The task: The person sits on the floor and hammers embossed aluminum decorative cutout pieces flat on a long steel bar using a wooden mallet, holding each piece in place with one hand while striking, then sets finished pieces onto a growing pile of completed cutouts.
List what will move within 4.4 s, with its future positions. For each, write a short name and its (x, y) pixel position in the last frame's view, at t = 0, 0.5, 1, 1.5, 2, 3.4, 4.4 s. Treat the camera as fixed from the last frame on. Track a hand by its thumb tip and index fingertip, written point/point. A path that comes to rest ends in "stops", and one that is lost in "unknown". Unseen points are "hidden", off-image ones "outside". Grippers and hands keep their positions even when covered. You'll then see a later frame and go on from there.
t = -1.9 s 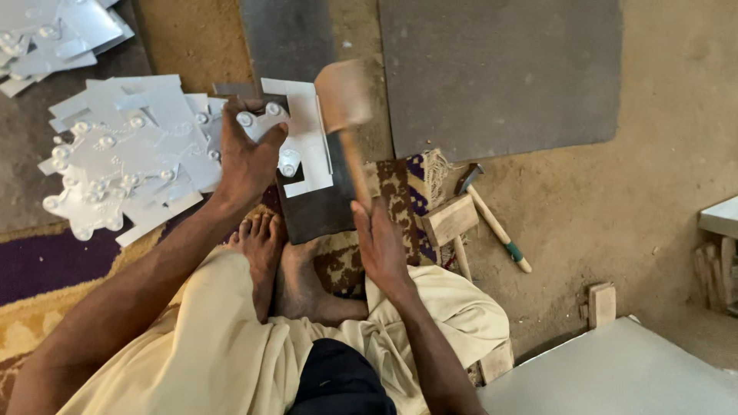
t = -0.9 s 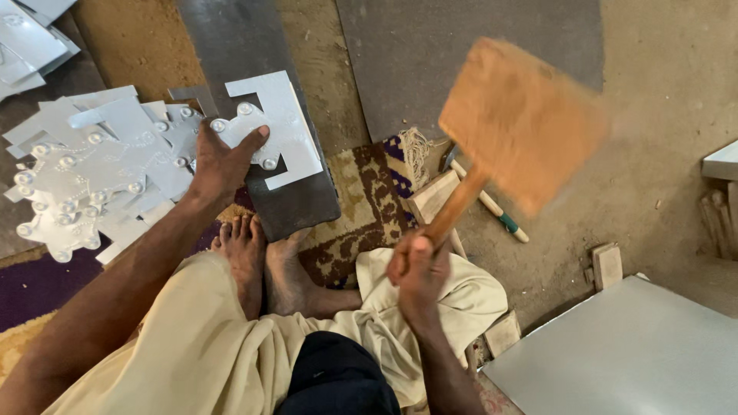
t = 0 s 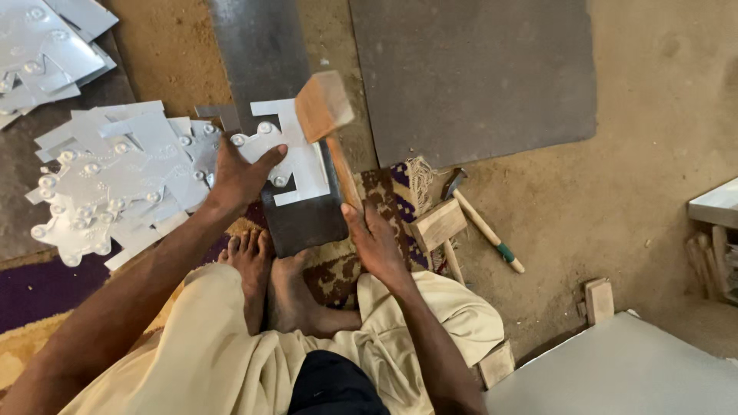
wooden mallet with orange-brown head: (330, 127) (355, 186) (360, 183) (362, 176) (361, 178) (376, 143) (394, 150)
embossed aluminum cutout: (286, 151) (264, 154) (45, 66) stops
embossed aluminum cutout: (196, 152) (196, 152) (196, 152) (201, 152) (102, 89) (263, 155) (269, 156)
left hand: (286, 144)/(252, 127) (261, 139)/(233, 121) (198, 153)/(153, 95) (230, 175)/(207, 120) (105, 80)/(81, 59) (271, 142)/(255, 134) (269, 142)/(249, 130)
right hand: (357, 207)/(356, 210) (355, 256)/(361, 260) (358, 255)/(359, 261) (361, 248)/(362, 259) (360, 248)/(362, 261) (361, 238)/(363, 244) (370, 243)/(366, 249)

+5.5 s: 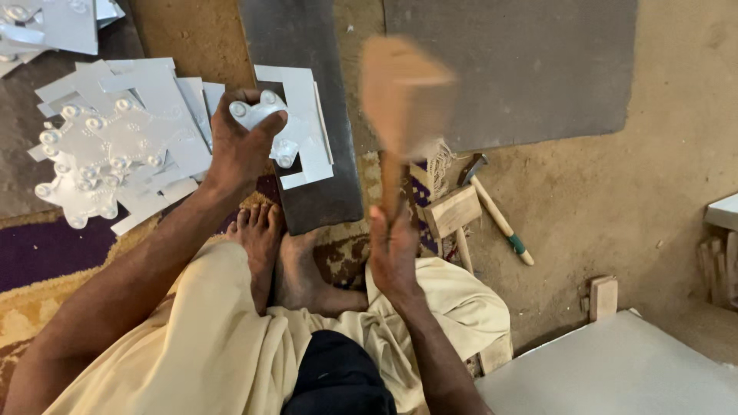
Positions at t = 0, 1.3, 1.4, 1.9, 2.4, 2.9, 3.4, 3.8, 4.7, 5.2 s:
wooden mallet with orange-brown head: (402, 118) (424, 122) (351, 115) (404, 102) (365, 157) (454, 141) (512, 125) (385, 50) hidden hidden
left hand: (282, 114)/(262, 100) (283, 115)/(258, 98) (283, 115)/(258, 99) (281, 110)/(256, 96) (277, 103)/(249, 87) (284, 116)/(266, 106) (288, 116)/(273, 112) (296, 115)/(272, 105) unknown
right hand: (376, 209)/(371, 216) (378, 211)/(375, 213) (367, 205)/(367, 209) (377, 203)/(375, 204) (373, 236)/(375, 236) (419, 239)/(403, 252) (427, 218)/(407, 231) (377, 179)/(368, 193) unknown

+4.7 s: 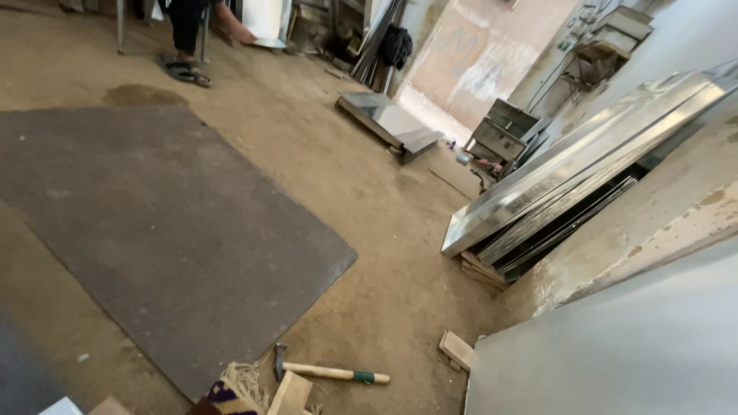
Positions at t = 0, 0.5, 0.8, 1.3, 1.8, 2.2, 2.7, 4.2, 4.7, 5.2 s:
wooden mallet with orange-brown head: hidden hidden hidden outside outside outside outside outside (213, 342) (136, 414)

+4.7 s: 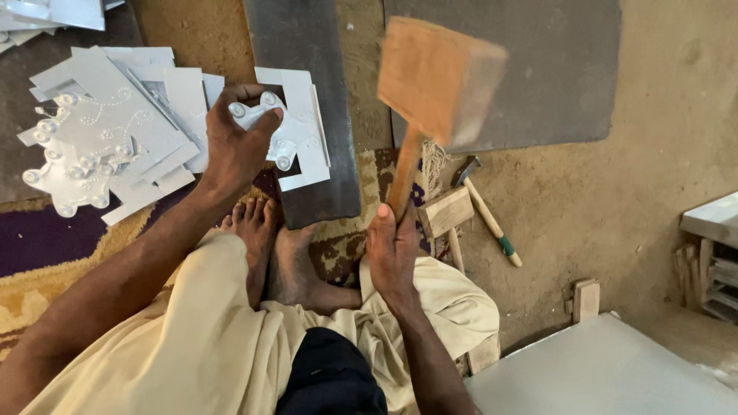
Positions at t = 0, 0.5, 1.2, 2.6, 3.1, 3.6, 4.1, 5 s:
wooden mallet with orange-brown head: (431, 104) (346, 110) (365, 159) (395, 136) (383, 183) (358, 160) (377, 83) (357, 164)
left hand: (276, 115)/(262, 99) (276, 111)/(260, 94) (270, 111)/(255, 93) (276, 116)/(256, 98) (271, 117)/(229, 99) (285, 121)/(262, 109) (293, 123)/(277, 111) (289, 122)/(268, 112)
right hand: (375, 206)/(371, 216) (364, 209)/(366, 212) (369, 252)/(373, 256) (370, 233)/(371, 237) (372, 255)/(366, 266) (368, 242)/(361, 260) (372, 199)/(360, 215) (363, 244)/(365, 254)

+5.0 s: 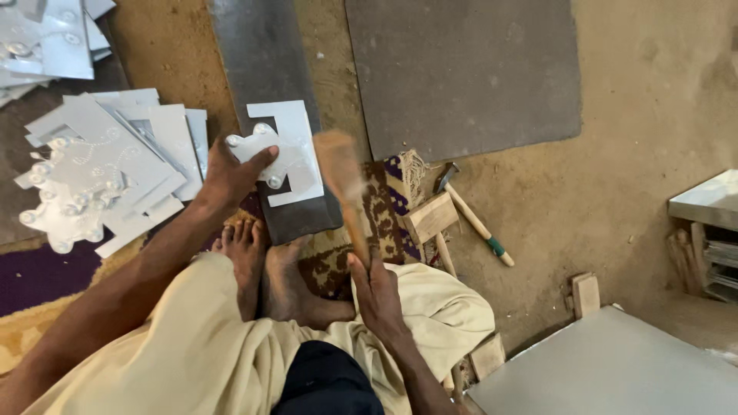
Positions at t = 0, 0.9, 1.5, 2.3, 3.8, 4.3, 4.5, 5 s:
wooden mallet with orange-brown head: (343, 181) (359, 177) (352, 172) (377, 111) (369, 107) (342, 121) (365, 142) (361, 160)
embossed aluminum cutout: (280, 153) (22, 35) (22, 35) hidden hidden hidden hidden hidden
embossed aluminum cutout: (98, 164) (120, 160) (242, 145) (262, 143) stops
left hand: (273, 147)/(253, 140) (136, 200)/(67, 141) (217, 132)/(212, 131) (259, 133)/(240, 118) (255, 138)/(234, 125) stops
right hand: (355, 258)/(359, 268) (358, 248)/(355, 255) (351, 248)/(350, 259) (360, 224)/(359, 235) (353, 207)/(353, 215) (355, 223)/(354, 237) (360, 239)/(362, 241) (365, 253)/(365, 264)

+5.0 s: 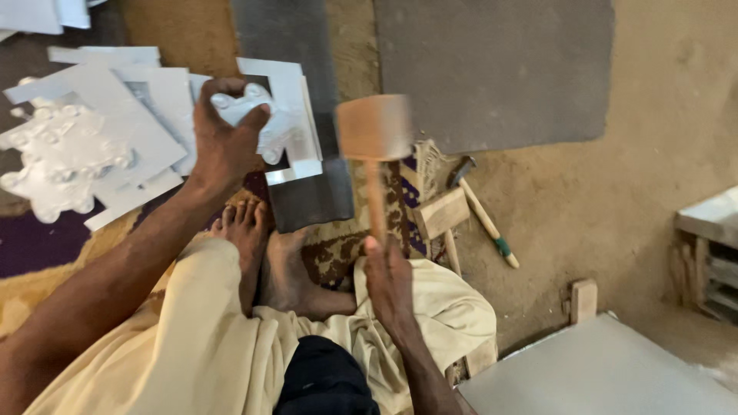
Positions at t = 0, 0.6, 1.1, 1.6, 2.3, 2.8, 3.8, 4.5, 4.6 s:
wooden mallet with orange-brown head: (374, 145) (344, 134) (394, 85) (348, 125) (371, 152) (343, 110) (376, 172) (523, 134) (401, 105)
left hand: (265, 111)/(241, 92) (266, 119)/(244, 100) (267, 121)/(242, 101) (265, 112)/(239, 90) (264, 114)/(236, 94) (266, 114)/(239, 95) (264, 118)/(218, 99) (278, 117)/(252, 103) (283, 116)/(258, 103)
right hand: (370, 244)/(369, 254) (361, 228)/(361, 231) (362, 196)/(357, 207) (359, 220)/(362, 219) (365, 246)/(368, 246) (357, 206)/(358, 206) (372, 248)/(365, 262) (412, 219)/(389, 232) (376, 194)/(360, 202)

